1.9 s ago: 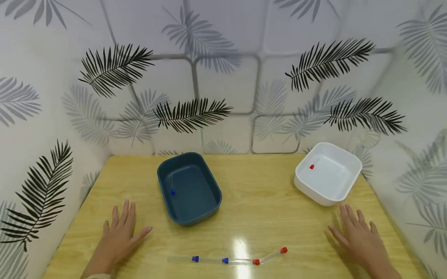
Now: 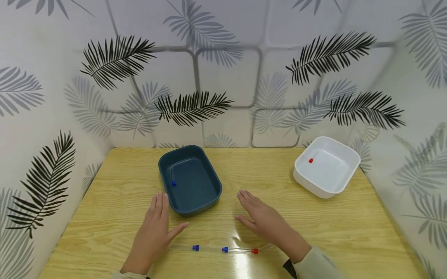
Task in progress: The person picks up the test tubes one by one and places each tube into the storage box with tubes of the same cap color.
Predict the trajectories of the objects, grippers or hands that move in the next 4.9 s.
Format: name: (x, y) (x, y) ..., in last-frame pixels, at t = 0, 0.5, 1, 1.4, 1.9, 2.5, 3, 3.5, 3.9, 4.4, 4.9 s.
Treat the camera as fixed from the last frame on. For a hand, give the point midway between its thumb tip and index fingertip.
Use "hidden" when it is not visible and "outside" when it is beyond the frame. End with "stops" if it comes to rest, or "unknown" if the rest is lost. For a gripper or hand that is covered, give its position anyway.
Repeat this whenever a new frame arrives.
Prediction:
dark blue storage box: (190, 180) (190, 180) (190, 180) (190, 179) (194, 178) (202, 178) (204, 177) stops
right hand: (237, 200) (220, 199) (218, 197) (218, 197) (221, 197) (225, 199) (226, 201) (226, 203) (227, 203) (233, 200) (271, 189)

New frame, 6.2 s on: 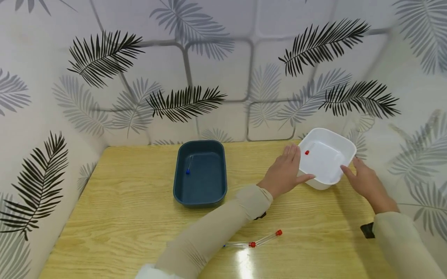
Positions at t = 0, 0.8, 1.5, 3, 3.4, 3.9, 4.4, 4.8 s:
white storage box: (325, 158) (324, 158) (317, 160) (282, 166) (274, 167) (265, 169) (261, 169) (259, 170)
left hand: (300, 160) (296, 162) (291, 164) (262, 178) (256, 182) (249, 186) (246, 188) (244, 189)
right hand: (337, 158) (331, 164) (325, 165) (296, 168) (290, 166) (280, 165) (275, 164) (274, 165)

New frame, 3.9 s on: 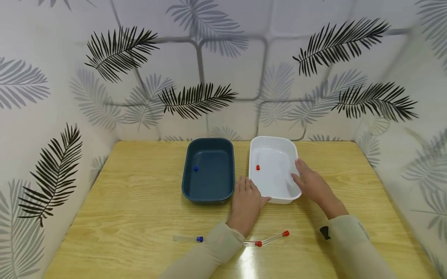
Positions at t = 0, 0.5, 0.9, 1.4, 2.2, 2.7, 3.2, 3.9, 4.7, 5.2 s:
test tube with red cap: (276, 238) (276, 238) (276, 238) (276, 238) (276, 238) (276, 238) (275, 238) (273, 239) (281, 229) (295, 199)
left hand: (258, 186) (254, 187) (252, 188) (251, 187) (249, 178) (252, 175) stops

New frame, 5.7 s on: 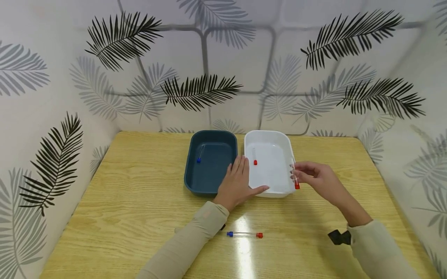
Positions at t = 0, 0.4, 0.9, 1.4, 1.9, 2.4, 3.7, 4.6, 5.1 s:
test tube with red cap: (294, 175) (288, 160) (281, 146) (272, 143) (267, 145) (263, 151) (263, 155) stops
right hand: (289, 168) (284, 156) (277, 141) (270, 139) (263, 141) (260, 146) (260, 151) (260, 152) (263, 144)

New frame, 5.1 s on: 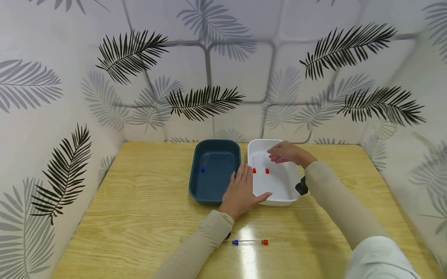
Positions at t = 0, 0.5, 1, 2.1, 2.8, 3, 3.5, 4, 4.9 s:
right hand: (266, 152) (272, 158) (264, 170) (246, 196) (255, 225) (255, 230) (251, 231) (252, 230) (243, 230)

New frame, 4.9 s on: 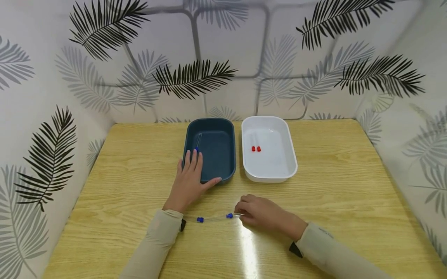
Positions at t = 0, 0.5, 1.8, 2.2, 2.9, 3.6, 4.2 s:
test tube with red cap: (242, 215) (251, 212) (278, 140) (274, 135) (270, 137) (266, 141) (265, 146)
right hand: (238, 209) (247, 206) (272, 133) (270, 128) (266, 132) (263, 136) (261, 141)

